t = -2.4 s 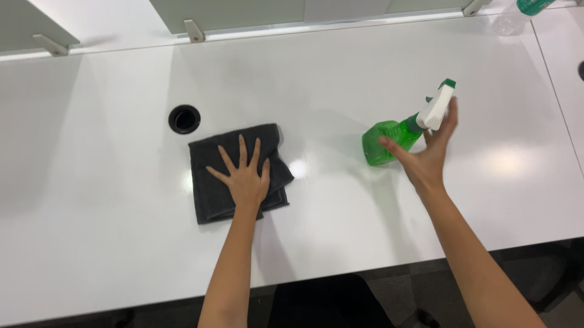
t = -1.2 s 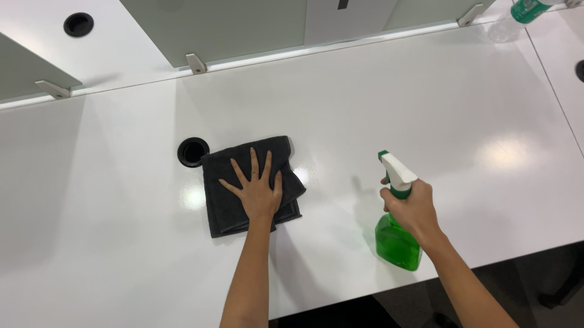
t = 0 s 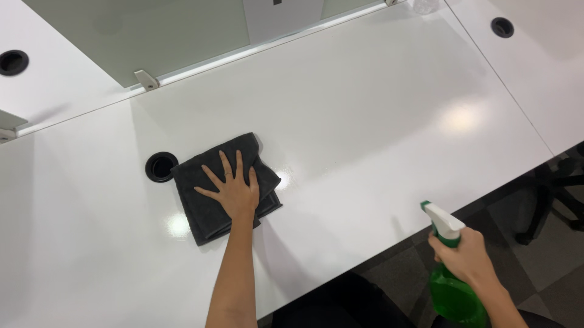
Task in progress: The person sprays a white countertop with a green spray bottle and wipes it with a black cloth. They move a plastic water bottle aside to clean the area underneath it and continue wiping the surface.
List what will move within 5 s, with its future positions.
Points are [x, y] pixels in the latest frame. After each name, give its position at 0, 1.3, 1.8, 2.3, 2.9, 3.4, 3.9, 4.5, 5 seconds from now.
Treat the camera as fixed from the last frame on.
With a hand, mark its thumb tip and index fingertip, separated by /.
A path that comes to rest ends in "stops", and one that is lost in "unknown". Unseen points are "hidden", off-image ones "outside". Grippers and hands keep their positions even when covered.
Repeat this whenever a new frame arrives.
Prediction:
black folded cloth: [224, 189] [193, 198] [194, 204] [172, 171] [227, 131] [235, 132] [240, 131] [240, 128] [165, 150]
green spray bottle: [454, 272] [490, 57] [381, 128] stops
left hand: [252, 169]/[237, 151] [228, 174]/[211, 157] [227, 178]/[211, 160] [195, 137]/[175, 122] [246, 102]/[227, 84] [231, 93]/[215, 87] [172, 92]/[166, 91] [256, 100]/[237, 85] [182, 126]/[162, 111]
right hand: [432, 240]/[435, 238] [469, 54]/[499, 34] [397, 121]/[397, 115] [350, 84]/[352, 69] [312, 99]/[316, 83] [308, 97]/[311, 82] [309, 96]/[313, 81] stops

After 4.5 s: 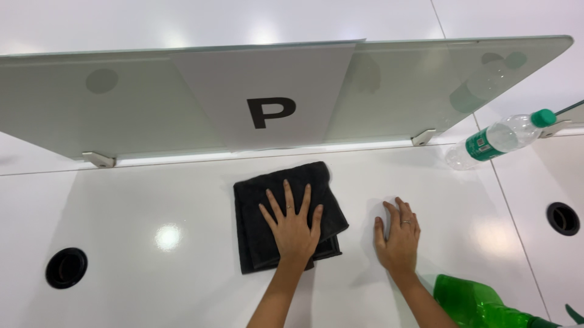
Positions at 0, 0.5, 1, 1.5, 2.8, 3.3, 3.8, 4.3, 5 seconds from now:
black folded cloth: [288, 217] [204, 214] [266, 220] [272, 209] [248, 280] [248, 203] [259, 298] [252, 240] [251, 218]
left hand: [321, 206]/[307, 183] [234, 206]/[220, 184] [300, 216]/[284, 193] [294, 205]/[289, 185] [274, 275]/[265, 250] [271, 195]/[262, 175] [284, 300]/[278, 274] [279, 235]/[270, 213] [274, 218]/[265, 197]
right hand: [378, 219]/[386, 203] [383, 223]/[391, 207] [364, 229]/[373, 212] [353, 231]/[362, 215] [344, 224]/[354, 208] [334, 231]/[343, 214] [340, 224]/[350, 208] [356, 265]/[351, 247] [352, 268]/[346, 254]

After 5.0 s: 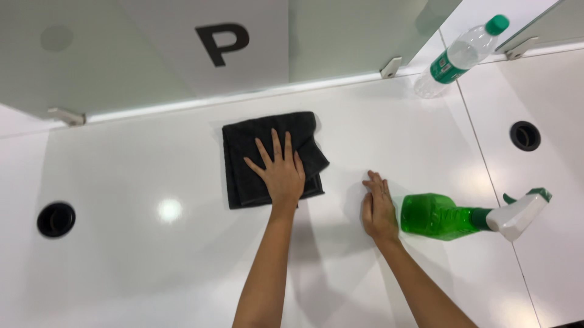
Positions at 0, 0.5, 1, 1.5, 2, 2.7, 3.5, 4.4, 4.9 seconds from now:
black folded cloth: [273, 159] [292, 267] [266, 173] [271, 193] [284, 306] [234, 306] [320, 317] [321, 289] [273, 302]
left hand: [296, 152]/[287, 133] [327, 266]/[312, 239] [297, 165]/[284, 144] [298, 190]/[289, 168] [320, 313]/[306, 283] [263, 301]/[252, 276] [354, 316]/[344, 290] [353, 287]/[343, 262] [299, 300]/[292, 274]
right hand: [371, 194]/[365, 183] [368, 194]/[368, 173] [363, 193]/[365, 177] [366, 189]/[367, 169] [370, 255]/[365, 239] [454, 291]/[453, 279] [442, 291]/[442, 278] [438, 294]/[438, 282] [439, 298]/[441, 285]

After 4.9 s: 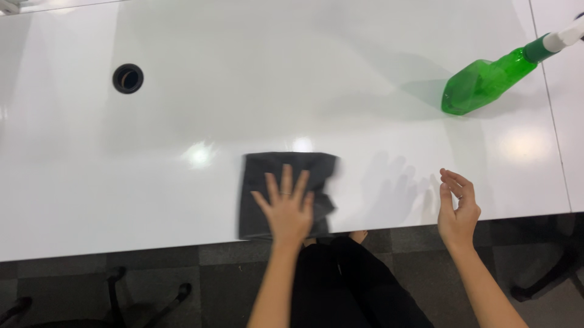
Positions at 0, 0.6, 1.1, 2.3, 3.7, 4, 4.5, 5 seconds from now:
black folded cloth: [287, 196] [268, 192] [306, 190] [288, 53] [302, 80] [303, 81] [301, 81] [289, 81]
green spray bottle: [506, 72] [506, 72] [506, 72] [524, 50] [521, 211] [556, 181] [560, 225] outside
left hand: [311, 195]/[304, 172] [298, 190]/[289, 168] [338, 187]/[331, 163] [322, 37]/[309, 15] [334, 71]/[325, 49] [334, 73]/[325, 50] [333, 73]/[322, 49] [320, 72]/[309, 51]
right hand: [445, 187]/[448, 177] [438, 188]/[440, 177] [440, 170]/[459, 162] [492, 73]/[525, 48] [477, 195]/[475, 180] [512, 165]/[511, 151] [526, 195]/[537, 181] outside

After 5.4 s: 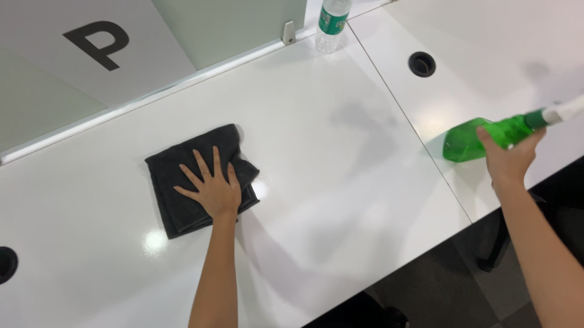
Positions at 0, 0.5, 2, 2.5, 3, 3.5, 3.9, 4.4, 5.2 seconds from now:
black folded cloth: [201, 181] [179, 181] [73, 220] [75, 218] [90, 211] [149, 180] [200, 142] [177, 144] [134, 231]
green spray bottle: [505, 132] [90, 201] stops
clear plastic water bottle with green label: [333, 18] [333, 18] [244, 33] [202, 74] stops
left hand: [230, 165]/[215, 147] [210, 167]/[195, 150] [110, 204]/[96, 186] [111, 201]/[97, 184] [123, 184]/[98, 169] [181, 158]/[156, 139] [230, 127]/[211, 105] [201, 130]/[190, 112] [168, 213]/[151, 196]
right hand: [482, 135]/[541, 117] [365, 155]/[381, 141] [283, 64]/[317, 43] [290, 88]/[320, 65] [286, 123]/[292, 104] [270, 137]/[276, 117] [258, 146]/[260, 129] [268, 131]/[270, 115] [261, 121]/[265, 104]

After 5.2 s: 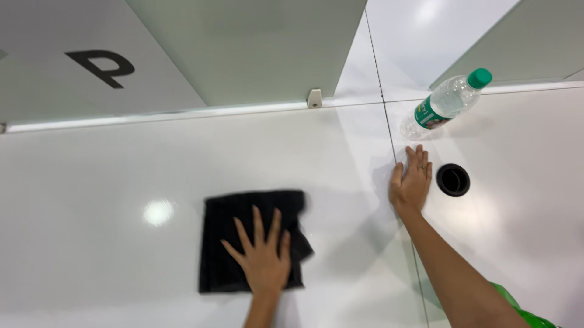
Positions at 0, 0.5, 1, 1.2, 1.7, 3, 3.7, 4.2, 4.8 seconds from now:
black folded cloth: [254, 241] [271, 262] [265, 266] [269, 263] [263, 264] [293, 219] [309, 311] [218, 279] outside
green spray bottle: [520, 312] [520, 312] [520, 312] [520, 312] [504, 281] [471, 293] stops
left hand: [287, 234]/[276, 211] [305, 255]/[295, 231] [299, 257]/[289, 235] [301, 256]/[292, 233] [295, 258]/[286, 235] [327, 212]/[317, 190] [347, 313]/[340, 285] [246, 275]/[239, 251] outside/[258, 306]
right hand: [401, 165]/[408, 148] [383, 190]/[392, 173] outside [444, 316]/[546, 312] [446, 255]/[484, 240] [376, 246]/[366, 231] [382, 237]/[373, 222] [396, 235]/[388, 222] [404, 230]/[399, 217]

